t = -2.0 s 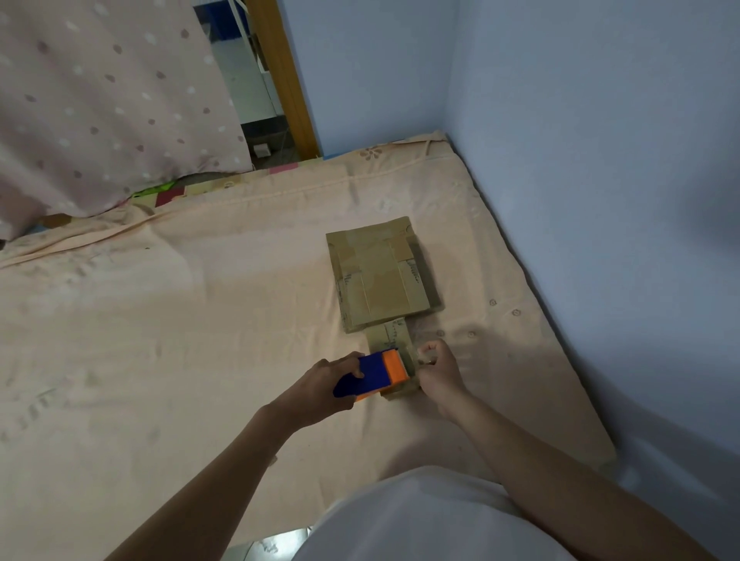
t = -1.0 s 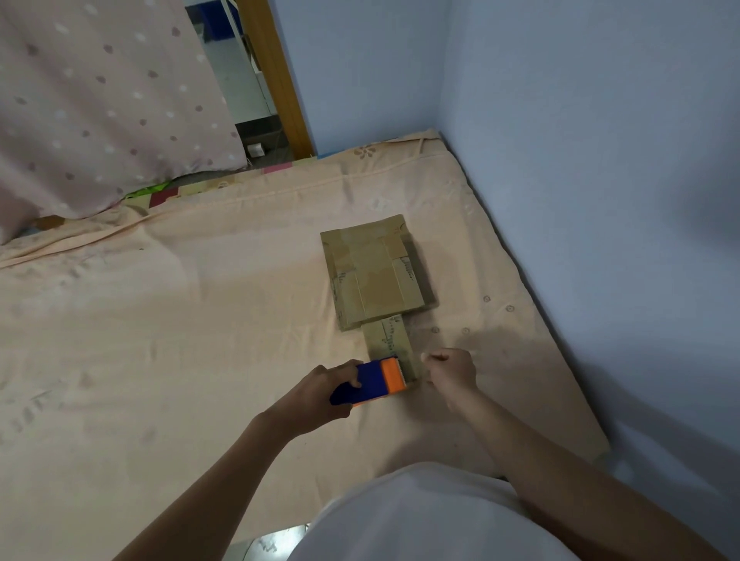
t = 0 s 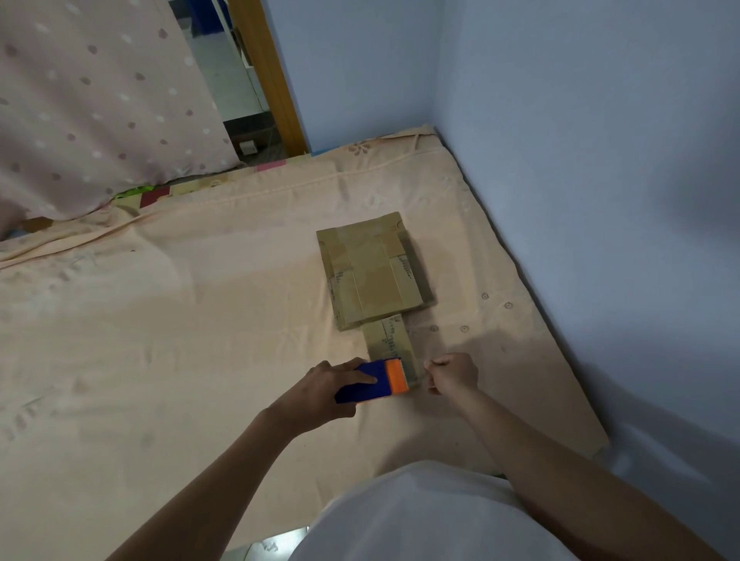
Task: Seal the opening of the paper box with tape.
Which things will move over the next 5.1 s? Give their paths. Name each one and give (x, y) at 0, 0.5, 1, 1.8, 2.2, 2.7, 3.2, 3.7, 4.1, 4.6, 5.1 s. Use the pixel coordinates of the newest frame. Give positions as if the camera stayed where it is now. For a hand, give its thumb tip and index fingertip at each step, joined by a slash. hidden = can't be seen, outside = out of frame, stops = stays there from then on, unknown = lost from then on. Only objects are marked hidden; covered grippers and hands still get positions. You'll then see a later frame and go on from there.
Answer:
blue and orange tape dispenser: (371, 381) (374, 381) (372, 385) (372, 384) (375, 381) (374, 383) (375, 383) (374, 383) (373, 381) (354, 383) (354, 385)
left hand: (352, 401)/(374, 376) (352, 405)/(374, 385) (350, 408)/(370, 388) (351, 409)/(369, 387) (354, 404)/(371, 384) (354, 406)/(372, 385) (357, 407)/(374, 384) (357, 407)/(376, 382) (347, 402)/(374, 378) (324, 409)/(352, 379) (327, 406)/(355, 384)
right hand: (427, 364)/(426, 370) (429, 358)/(424, 367) (423, 357)/(424, 364) (426, 360)/(425, 366) (431, 361)/(430, 369) (428, 364)/(428, 370) (425, 368)/(426, 372) (409, 366)/(419, 376) (411, 367)/(425, 376) (409, 366)/(419, 372) (400, 369)/(378, 322)

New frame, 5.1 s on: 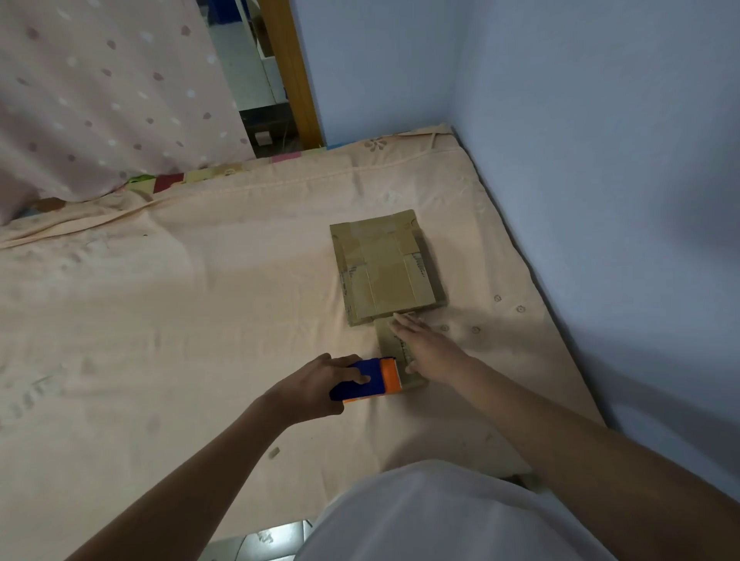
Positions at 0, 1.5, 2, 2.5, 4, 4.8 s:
blue and orange tape dispenser: (365, 379) (354, 381) (354, 383) (349, 383) (336, 386) (334, 386)
left hand: (337, 399)/(366, 378) (326, 403)/(357, 380) (326, 405)/(356, 379) (319, 408)/(351, 382) (305, 411)/(337, 382) (304, 408)/(339, 382)
right hand: (411, 366)/(390, 318) (405, 363)/(378, 324) (391, 376)/(378, 325) stops

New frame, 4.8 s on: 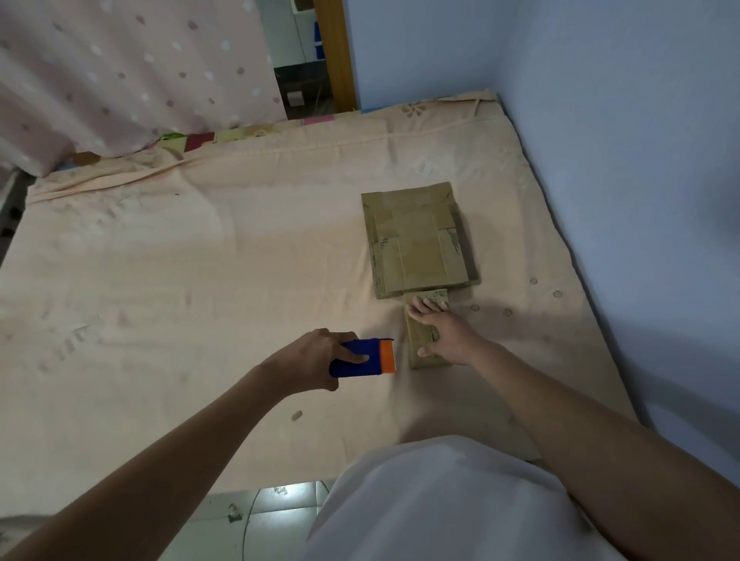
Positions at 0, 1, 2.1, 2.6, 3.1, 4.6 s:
blue and orange tape dispenser: (362, 357) (344, 333) (350, 350) stops
left hand: (332, 376)/(367, 354) (348, 364)/(362, 340) (410, 353)/(408, 354) (412, 353)/(405, 351) (406, 342)/(409, 348) (415, 367)/(421, 337)
right hand: (418, 353)/(408, 303) (417, 352)/(409, 302) (418, 352)/(409, 301) (416, 352)/(408, 301) (425, 340)/(407, 304) (462, 358)/(449, 323)

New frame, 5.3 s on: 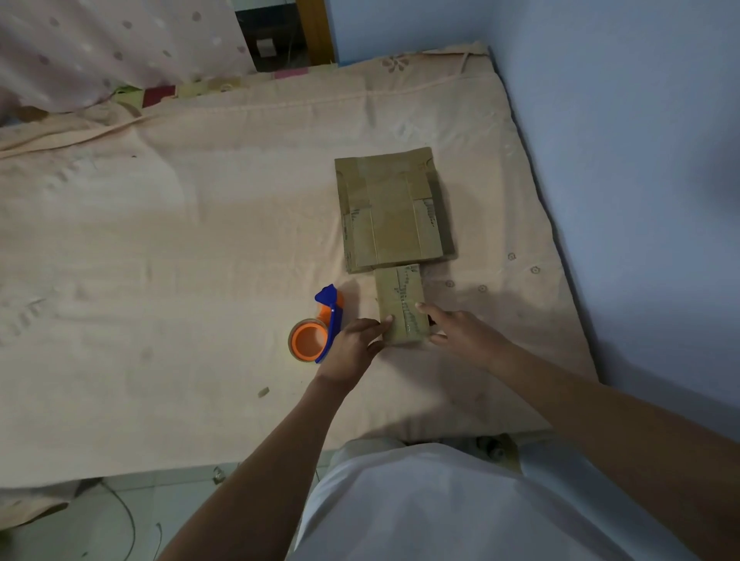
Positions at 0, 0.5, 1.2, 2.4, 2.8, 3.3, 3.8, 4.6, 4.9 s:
small cardboard box with handwriting: (402, 304) (402, 306) (401, 303) (400, 304) (401, 304) (402, 304) (403, 304) (406, 307) (401, 321)
left hand: (384, 344)/(388, 314) (388, 341)/(388, 315) (394, 340)/(391, 319) (401, 335)/(395, 285) (389, 338)/(395, 285) (389, 338)/(393, 287) (389, 325)/(394, 292) (398, 312)/(394, 264) (377, 295)/(376, 286)
right hand: (428, 335)/(419, 301) (433, 331)/(419, 305) (414, 338)/(417, 306) (403, 332)/(403, 279) (424, 328)/(403, 280) (425, 331)/(405, 281) (412, 320)/(430, 293) (434, 334)/(417, 341) (437, 329)/(425, 334)

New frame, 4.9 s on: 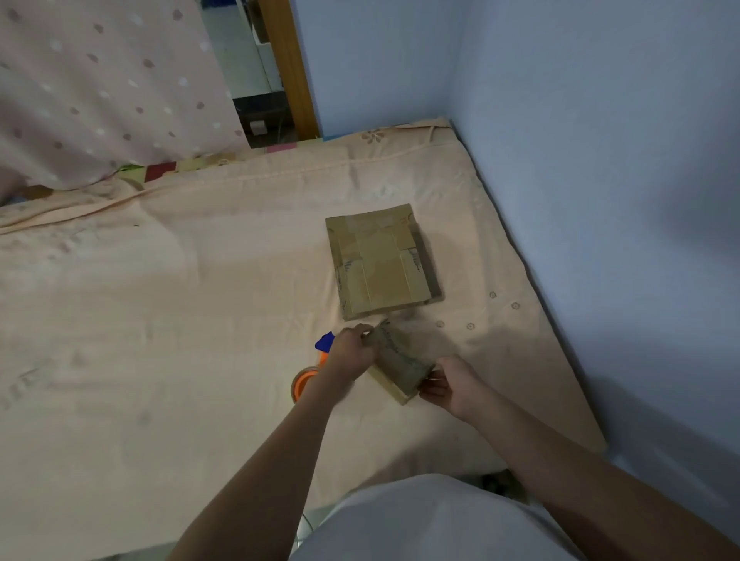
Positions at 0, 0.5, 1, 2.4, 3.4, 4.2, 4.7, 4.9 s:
blue and orange tape dispenser: (313, 369) (313, 369) (313, 369) (313, 369) (318, 367) (337, 345) (365, 362) (372, 368)
small cardboard box with handwriting: (399, 361) (401, 378) (404, 374) (406, 373) (404, 372) (417, 385) stops
left hand: (375, 338)/(372, 330) (365, 373)/(368, 376) (366, 366)/(359, 358) (384, 373)/(380, 353) (316, 399)/(325, 390) (330, 379)/(319, 355) (355, 397)/(346, 359) (359, 404)/(353, 353)
right hand: (433, 366)/(422, 372) (422, 368)/(428, 366) (448, 364)/(439, 367) (409, 369)/(419, 350) (405, 368)/(422, 352) (433, 329)/(432, 319) (407, 329)/(397, 338) (416, 347)/(406, 344)

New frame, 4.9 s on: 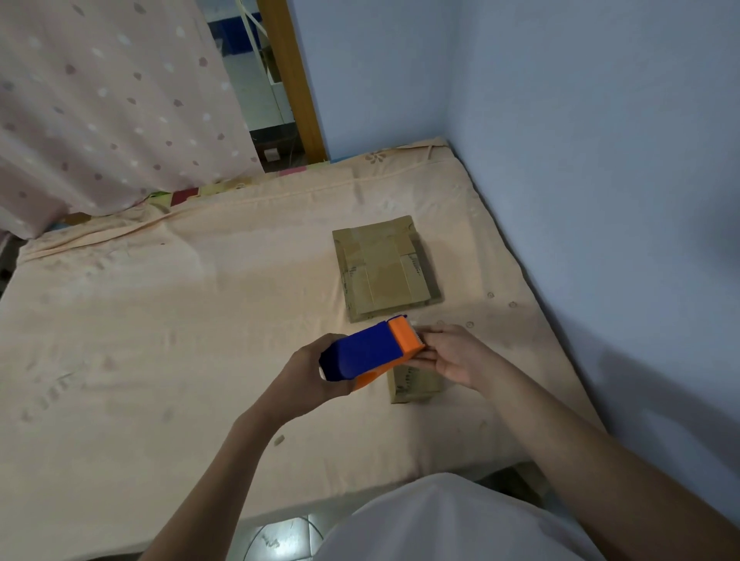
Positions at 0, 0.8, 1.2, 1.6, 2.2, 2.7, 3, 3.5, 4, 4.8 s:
blue and orange tape dispenser: (371, 350) (380, 371) (373, 381) (364, 385) (357, 389) (363, 382) (362, 382) (360, 385) (360, 384) (375, 380)
left hand: (360, 384)/(354, 339) (370, 398)/(378, 361) (358, 413)/(372, 381) (344, 416)/(361, 385) (334, 415)/(359, 388) (340, 401)/(365, 374) (337, 400)/(362, 376) (335, 407)/(359, 384) (335, 405)/(360, 383) (349, 399)/(374, 379)
right hand: (412, 335)/(404, 333) (425, 353)/(418, 354) (421, 372)/(420, 367) (424, 371)/(423, 373) (443, 374)/(445, 376) (449, 384)/(452, 385) (448, 385)/(446, 386) (446, 385)/(441, 383) (442, 379)/(444, 375) (452, 381)/(459, 380)

